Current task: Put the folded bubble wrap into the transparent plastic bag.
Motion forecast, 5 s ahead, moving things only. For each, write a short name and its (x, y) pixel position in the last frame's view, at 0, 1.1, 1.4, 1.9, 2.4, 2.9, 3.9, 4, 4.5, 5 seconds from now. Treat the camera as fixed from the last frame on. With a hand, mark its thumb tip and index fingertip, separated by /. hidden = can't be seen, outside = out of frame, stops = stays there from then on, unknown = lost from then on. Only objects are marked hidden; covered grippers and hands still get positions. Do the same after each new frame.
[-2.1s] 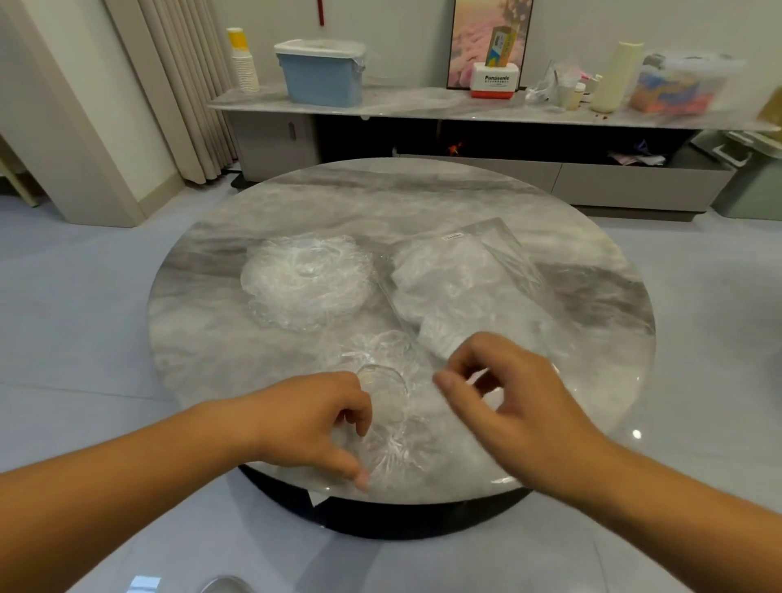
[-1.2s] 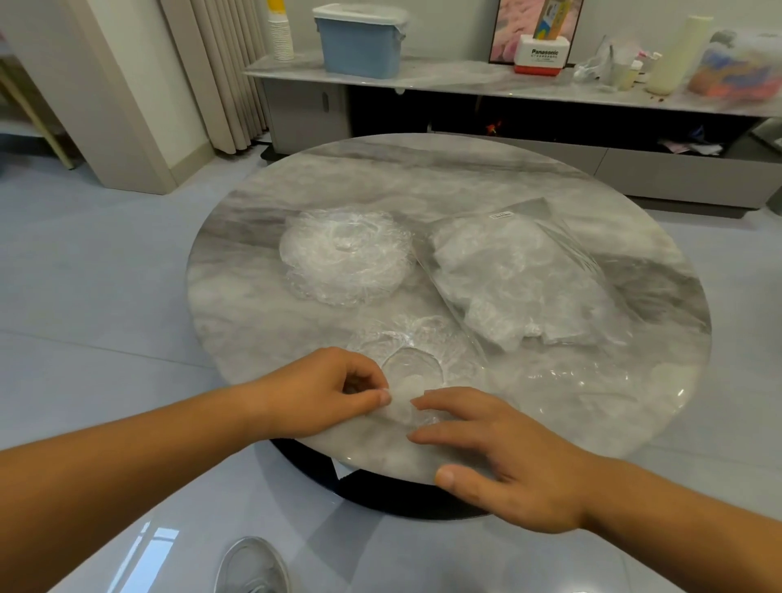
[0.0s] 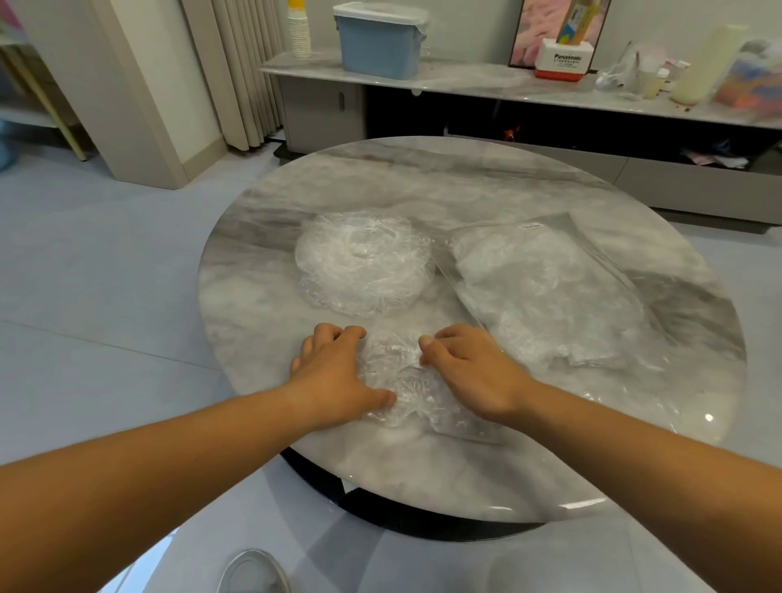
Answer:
small clear plastic wrap piece: (409, 381) (405, 406) (403, 400) (439, 403) (464, 411) (460, 410) (483, 373) (483, 377) (484, 377) (513, 371)
left hand: (400, 393)/(367, 326) (388, 401)/(356, 387) (396, 373)/(374, 374) (408, 396)/(416, 376) (392, 400)/(432, 383) (432, 391)/(412, 370) (474, 377)/(492, 354) (474, 388)/(491, 363) (456, 374)/(493, 382) (487, 378)/(505, 343)
right hand: (426, 331)/(442, 377) (415, 468)/(413, 447) (403, 465)/(416, 447) (417, 479)/(415, 442) (424, 489)/(400, 440) (448, 501)/(431, 447) (544, 318)/(482, 348) (536, 316)/(483, 346) (517, 378)/(473, 396) (557, 329)/(518, 352)

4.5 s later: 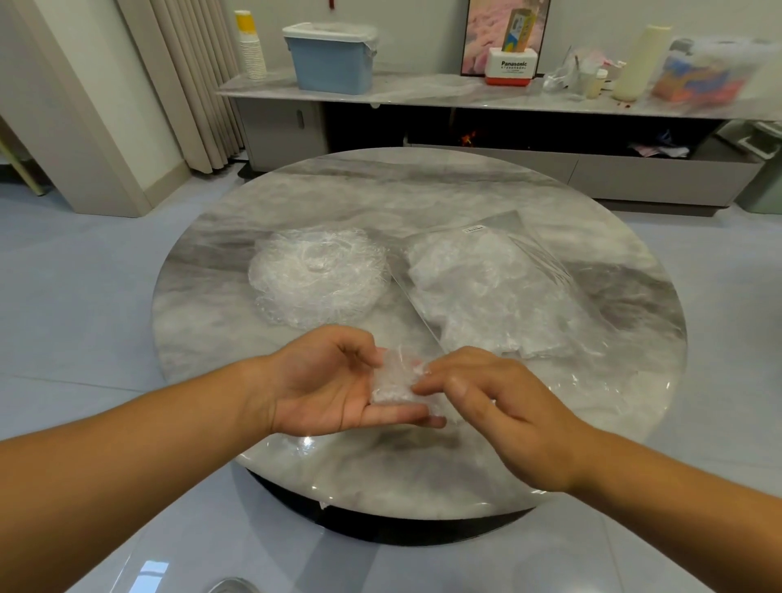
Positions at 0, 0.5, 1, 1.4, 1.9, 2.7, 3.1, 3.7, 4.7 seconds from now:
transparent plastic bag: (492, 293) (492, 293) (511, 294) (504, 286) (515, 279) (515, 290) (512, 289) (512, 296) (514, 309)
small clear plastic wrap piece: (398, 379) (429, 370) (550, 367) (566, 330) hidden hidden hidden hidden hidden
left hand: (395, 378)/(438, 382) (428, 379)/(446, 344) (552, 329)/(534, 295) (598, 345)/(572, 285) (638, 332)/(609, 282) (597, 367)/(586, 304) (595, 384)/(586, 307) (587, 375)/(580, 312) (345, 294)/(338, 270)
right hand: (447, 376)/(415, 398) (481, 326)/(453, 351) (633, 318)/(567, 362) (675, 307)/(578, 325) (651, 232)/(549, 254) (644, 266)/(583, 258) (617, 266)/(562, 261) (657, 315)/(577, 313) (366, 391)/(388, 393)

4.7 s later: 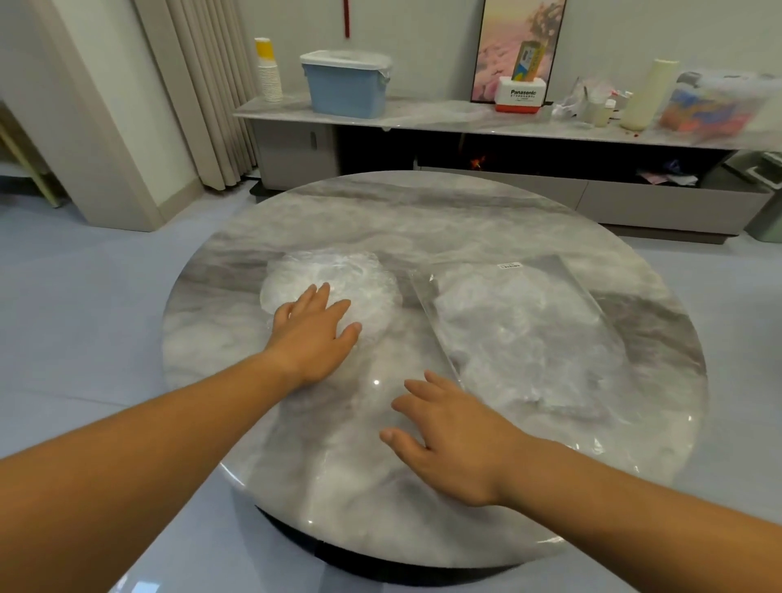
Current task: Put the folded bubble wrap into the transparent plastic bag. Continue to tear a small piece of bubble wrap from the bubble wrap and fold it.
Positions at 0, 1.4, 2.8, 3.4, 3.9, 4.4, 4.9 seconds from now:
small clear plastic wrap piece: hidden (374, 420) (352, 423) (364, 433) (352, 436) (380, 443) (405, 434)
left hand: (358, 320)/(350, 295) (381, 492)/(375, 423) (348, 413)/(316, 361) (361, 433)/(332, 405) (345, 426)/(319, 430) (368, 421)/(372, 421) (359, 435)/(390, 412)
right hand: (380, 427)/(400, 427) (411, 460)/(390, 451) (362, 442)/(366, 443) (374, 502)/(366, 472) (373, 478)/(362, 456) (371, 501)/(361, 472) (416, 514)/(384, 486)

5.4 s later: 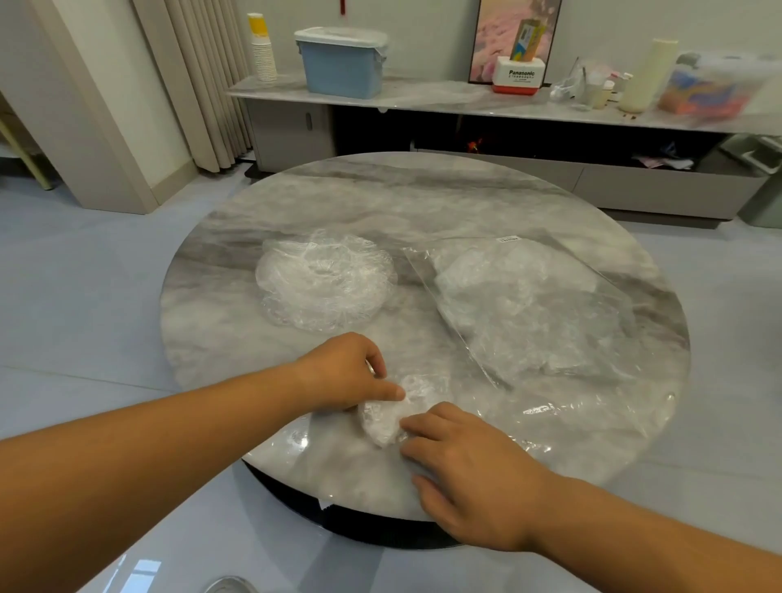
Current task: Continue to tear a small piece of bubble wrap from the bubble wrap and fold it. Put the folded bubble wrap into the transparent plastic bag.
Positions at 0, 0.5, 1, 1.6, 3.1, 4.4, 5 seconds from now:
transparent plastic bag: (532, 314) (532, 314) (532, 314) (532, 314) (524, 311) (499, 309) (491, 309)
small clear plastic wrap piece: (401, 407) (415, 363) (415, 382) (438, 357) hidden hidden hidden
left hand: (408, 397)/(385, 379) (418, 362)/(417, 359) (420, 388)/(428, 378) (420, 371)/(435, 342) (574, 437)/(540, 335) (498, 395)/(492, 319) (488, 414)/(486, 335)
right hand: (417, 478)/(420, 472) (441, 356)/(428, 347) (442, 350)/(423, 350) (467, 355)/(455, 336) (618, 291)/(538, 290) (532, 292)/(539, 259) (507, 277)/(526, 251)

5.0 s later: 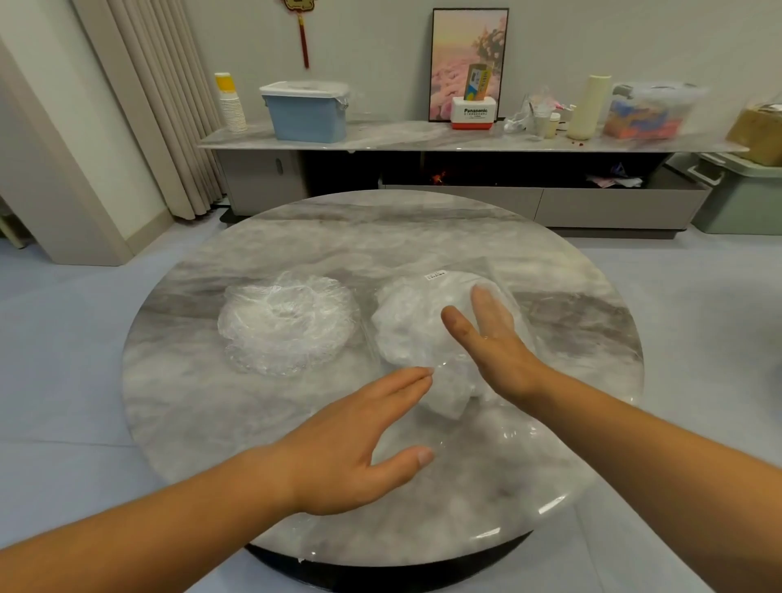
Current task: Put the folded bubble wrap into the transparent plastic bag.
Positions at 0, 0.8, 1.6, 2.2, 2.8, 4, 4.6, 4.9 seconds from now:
transparent plastic bag: (446, 340) (456, 349) (477, 337) stops
small clear plastic wrap piece: hidden hidden hidden (305, 383) (328, 405) (310, 427) (316, 438) (299, 432)
left hand: (431, 450)/(433, 369) (456, 451)/(462, 378) (303, 353)/(286, 379) (319, 471)/(337, 436) (318, 434)/(297, 410) (309, 435)/(277, 364) (300, 428)/(265, 427) (304, 425)/(287, 425)
right hand: (445, 312)/(472, 282) (472, 365)/(455, 373) (346, 424)/(383, 414) (353, 467)/(345, 443) (355, 430)/(344, 429) (334, 453)/(331, 446) (345, 494)/(344, 469) (308, 485)/(312, 456)

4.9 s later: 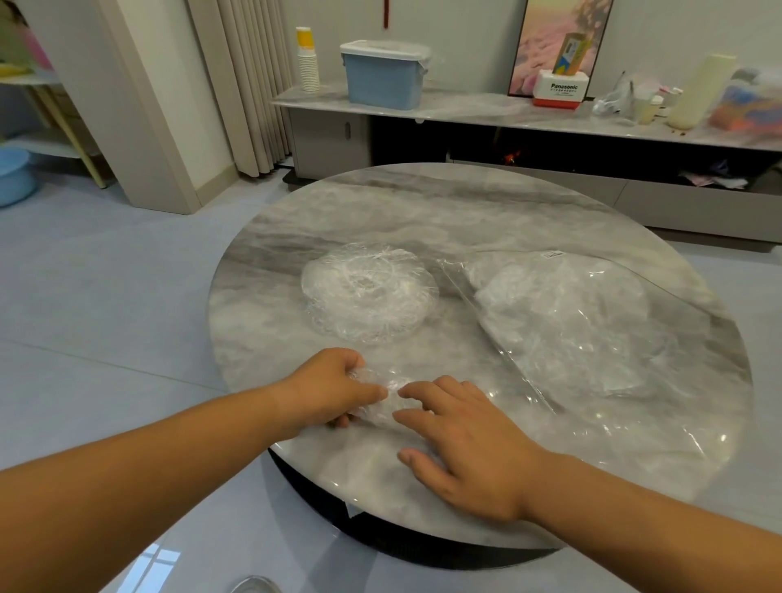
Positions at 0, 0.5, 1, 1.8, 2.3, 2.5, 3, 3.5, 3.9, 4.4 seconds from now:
small clear plastic wrap piece: (385, 397) (435, 399) (454, 396) (446, 387) (470, 400) (467, 395) (457, 390) (556, 376) (690, 407) hidden
left hand: (387, 392)/(370, 389) (408, 370)/(413, 384) (428, 389)/(427, 379) (446, 383)/(435, 384) (476, 401)/(482, 385) (463, 403)/(482, 395) (457, 391)/(480, 387) (550, 374)/(555, 323) (667, 402)/(663, 374) (680, 447)/(640, 340)
right hand: (400, 450)/(395, 423) (414, 470)/(408, 445) (444, 479)/(428, 445) (471, 402)/(456, 387) (507, 336)/(477, 351) (498, 356)/(473, 365) (496, 400)/(467, 378) (639, 340)/(571, 374) outside/(707, 411) (732, 305)/(623, 313)

